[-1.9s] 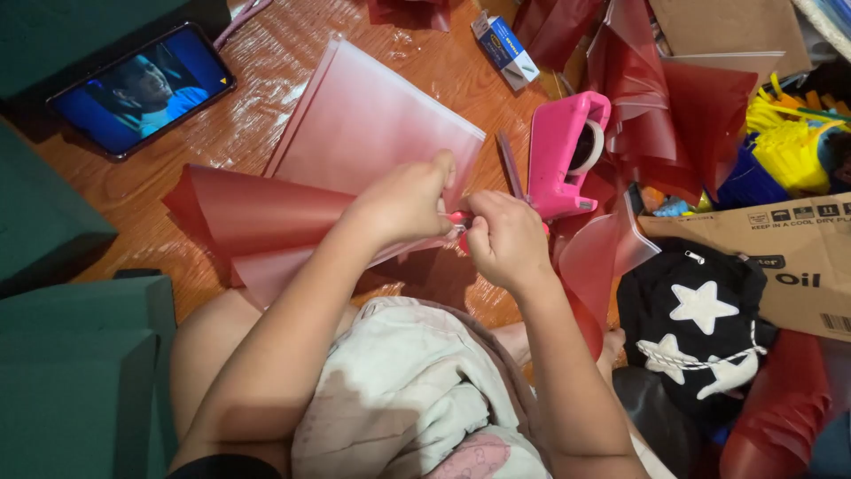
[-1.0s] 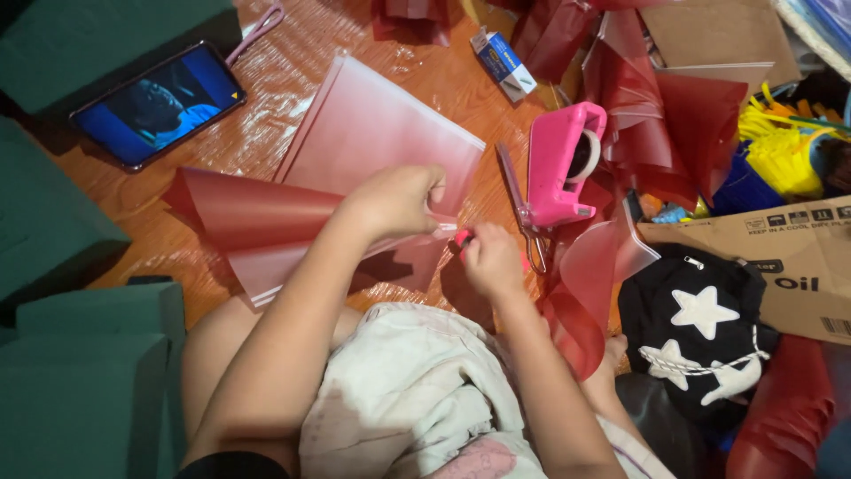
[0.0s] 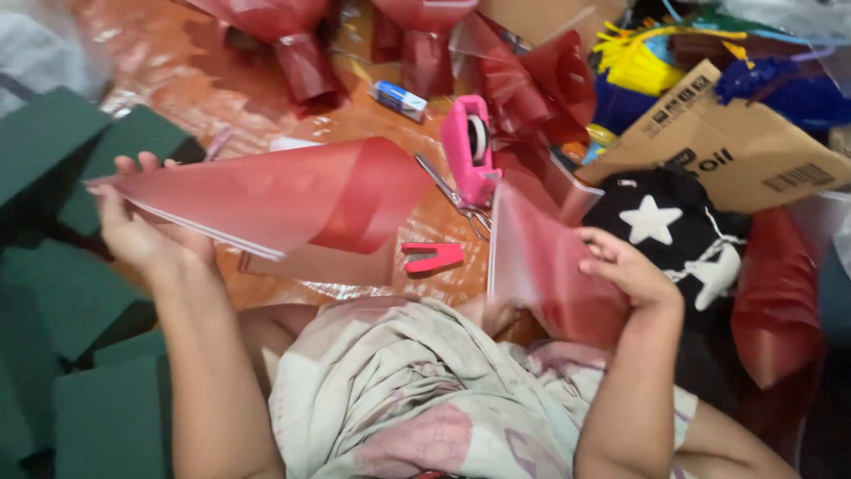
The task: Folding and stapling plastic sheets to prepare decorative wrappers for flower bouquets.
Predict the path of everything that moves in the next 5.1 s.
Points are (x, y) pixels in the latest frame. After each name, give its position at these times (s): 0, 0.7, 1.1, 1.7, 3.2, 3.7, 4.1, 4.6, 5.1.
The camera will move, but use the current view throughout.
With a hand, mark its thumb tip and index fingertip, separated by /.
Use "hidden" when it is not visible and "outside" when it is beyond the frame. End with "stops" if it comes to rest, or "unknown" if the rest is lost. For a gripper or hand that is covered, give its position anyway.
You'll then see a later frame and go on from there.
red plastic wrapper cone: (293, 193) (339, 268) (392, 279) (625, 135) hidden hidden hidden hidden hidden
red plastic wrapper cone: (552, 262) (487, 347) (465, 306) (632, 160) hidden hidden hidden hidden hidden
left hand: (101, 192)/(119, 164) (185, 230)/(209, 216) (287, 243)/(321, 236) (316, 212)/(348, 210) outside (357, 432)/(357, 417) (379, 420)/(371, 423) (381, 415)/(374, 414) (342, 363)/(348, 359)
right hand: (585, 269)/(572, 234) (484, 291)/(464, 270) (467, 310)/(456, 234) (648, 186)/(644, 175) (384, 386)/(413, 350) (399, 405)/(416, 384) (427, 385)/(442, 366) (521, 368)/(550, 373) (515, 367)/(535, 363)

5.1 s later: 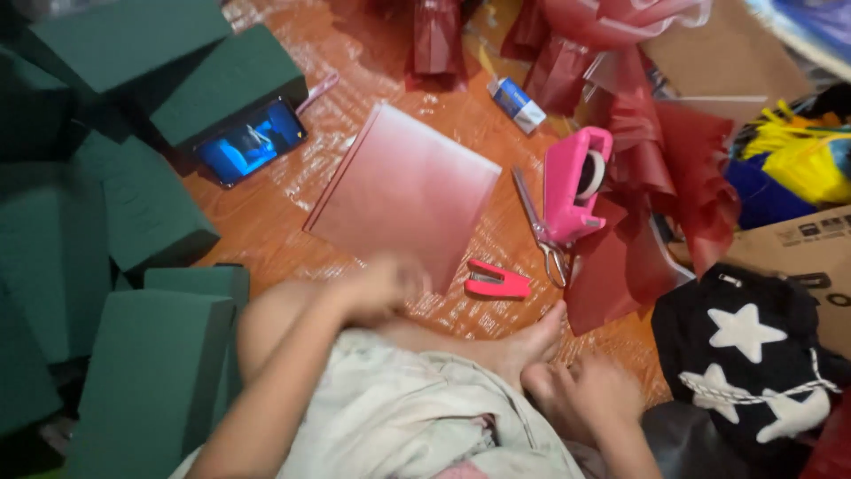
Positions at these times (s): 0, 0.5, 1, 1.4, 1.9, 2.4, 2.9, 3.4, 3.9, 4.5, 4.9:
small red-pink stapler: (497, 281) (499, 280) (513, 255) (523, 262) stops
left hand: (416, 293)/(422, 291) (370, 164)/(362, 155) (378, 159)/(368, 149) (382, 156)/(371, 145) (376, 166)/(355, 143) (360, 163)/(357, 157) (368, 170)/(357, 158) (355, 153)/(357, 150) (359, 155)/(357, 147) (356, 155)/(359, 157) (363, 146)/(357, 151)
right hand: (562, 369)/(581, 375) (484, 289)/(504, 254) (502, 266)/(531, 234) (401, 226)/(414, 199) (384, 220)/(393, 210) (425, 195)/(426, 195) (422, 196)/(422, 194) (432, 191)/(433, 190) stops

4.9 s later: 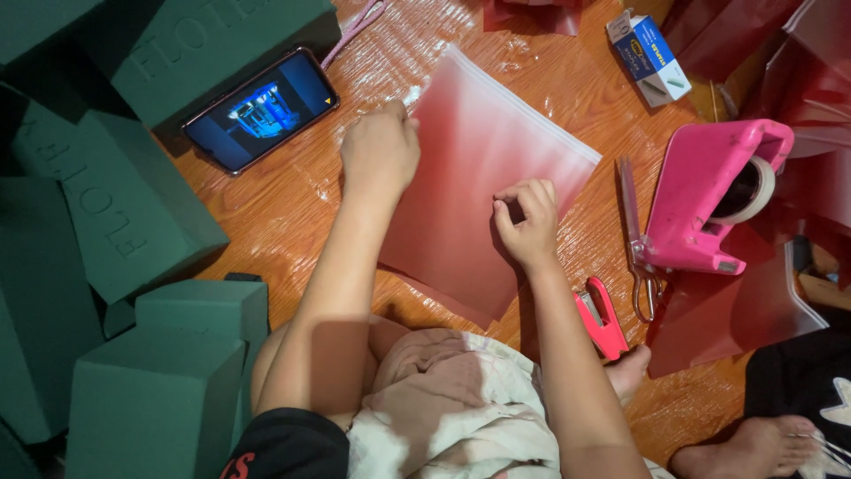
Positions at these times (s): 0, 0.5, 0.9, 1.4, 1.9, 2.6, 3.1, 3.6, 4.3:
red gradient plastic sheet: (468, 186) (469, 187) (471, 187) (473, 187) (472, 183) (484, 193) (475, 190) stops
left hand: (414, 126)/(404, 128) (396, 145)/(395, 139) (411, 151)/(400, 141) (427, 157)/(410, 151) (428, 152)/(414, 147) (481, 172)/(480, 157) (483, 143)/(481, 110) (466, 139)/(473, 106) (469, 137)/(467, 107)
right hand: (496, 200)/(497, 198) (497, 199)/(499, 199) (498, 199)/(499, 199) (497, 199)/(498, 198) (497, 200)/(498, 198) (503, 202)/(500, 203) (497, 212)/(503, 207) (489, 223)/(500, 191) (495, 224)/(498, 205)

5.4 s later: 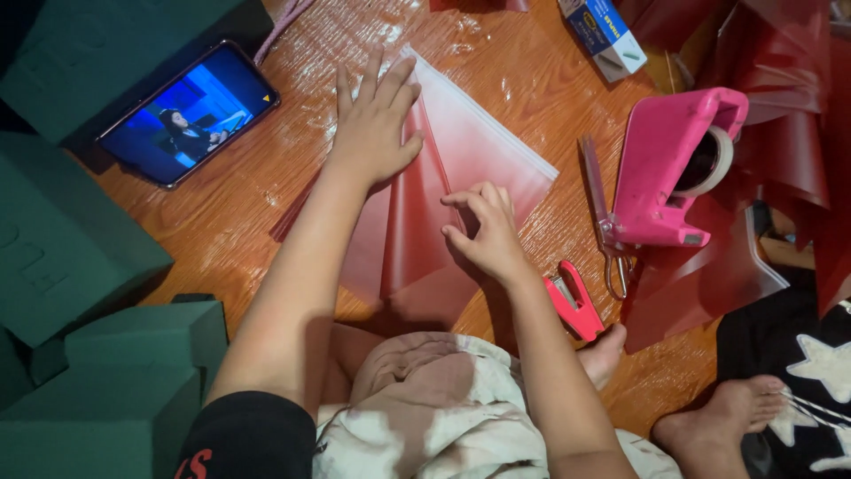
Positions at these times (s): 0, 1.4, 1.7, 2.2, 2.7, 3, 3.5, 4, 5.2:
left hand: (419, 135)/(412, 88) (417, 138)/(411, 72) (418, 140)/(412, 73) (420, 140)/(412, 74) (420, 140)/(412, 75) (418, 139)/(411, 74) (410, 143)/(407, 66) stops
right hand: (448, 230)/(446, 202) (526, 176)/(539, 170) (529, 177)/(541, 172) (523, 170)/(556, 148) (526, 174)/(533, 173) (528, 183)/(535, 184) (451, 223)/(462, 201) (430, 236)/(437, 207) (437, 203)/(463, 182)

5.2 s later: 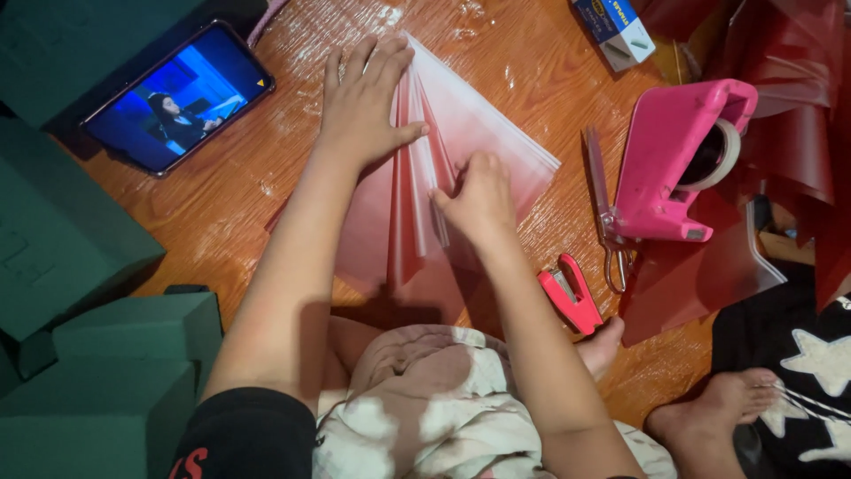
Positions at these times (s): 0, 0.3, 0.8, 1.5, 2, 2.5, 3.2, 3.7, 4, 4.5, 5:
small red-pink stapler: (569, 294) (569, 294) (569, 294) (569, 294) (569, 294) (569, 294) (569, 294) (569, 294) (569, 294) (587, 251) (542, 230)
red gradient plastic sheet: (419, 180) (418, 183) (447, 225) (445, 204) (450, 228) (449, 232) (434, 244) (423, 244) (419, 243) (412, 253) (350, 238)
left hand: (423, 129)/(407, 50) (425, 131)/(410, 50) (491, 130)/(474, 70) (498, 109)/(502, 85) (523, 166)/(534, 152) (519, 168)/(538, 143) (513, 170)/(523, 144) (506, 183)/(513, 170) (493, 172)/(499, 162) (507, 212)/(514, 158) (508, 238)/(501, 188)
right hand: (438, 193)/(464, 172) (440, 195)/(460, 195) (450, 189)/(469, 199) (519, 161)/(505, 121) (597, 97)/(579, 107) (571, 101)/(569, 102) (524, 144)/(534, 133) (523, 154)/(528, 149) (571, 204)/(577, 188) (623, 275)/(607, 209) (567, 216)/(533, 209)

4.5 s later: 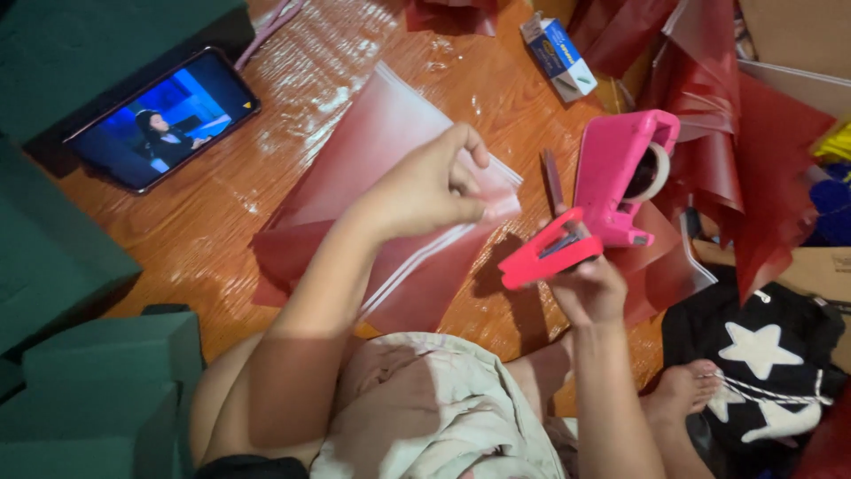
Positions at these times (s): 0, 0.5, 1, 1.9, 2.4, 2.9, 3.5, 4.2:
small red-pink stapler: (551, 250) (506, 225) (476, 221) (465, 311) (502, 307) stops
red gradient plastic sheet: (392, 259) (330, 248) (318, 256) (398, 272) (453, 195) (516, 146) (516, 146) (557, 78)
red gradient plastic sheet: (372, 160) (372, 160) (372, 160) (372, 160) (372, 160) (372, 160) (378, 175) (398, 165)
left hand: (479, 217)/(483, 168) (481, 242)/(471, 196) (476, 238)/(469, 194) (493, 148)/(462, 129) (400, 84)/(395, 69) (346, 147)/(317, 111) (320, 136)/(304, 122) (317, 127)/(297, 114)
right hand: (582, 271)/(564, 213) (532, 219)/(501, 215) (499, 226)/(500, 228) (475, 308)/(480, 292) (506, 215)/(513, 186) (535, 196)/(541, 198) (501, 232)/(524, 220) (599, 113)/(612, 82)

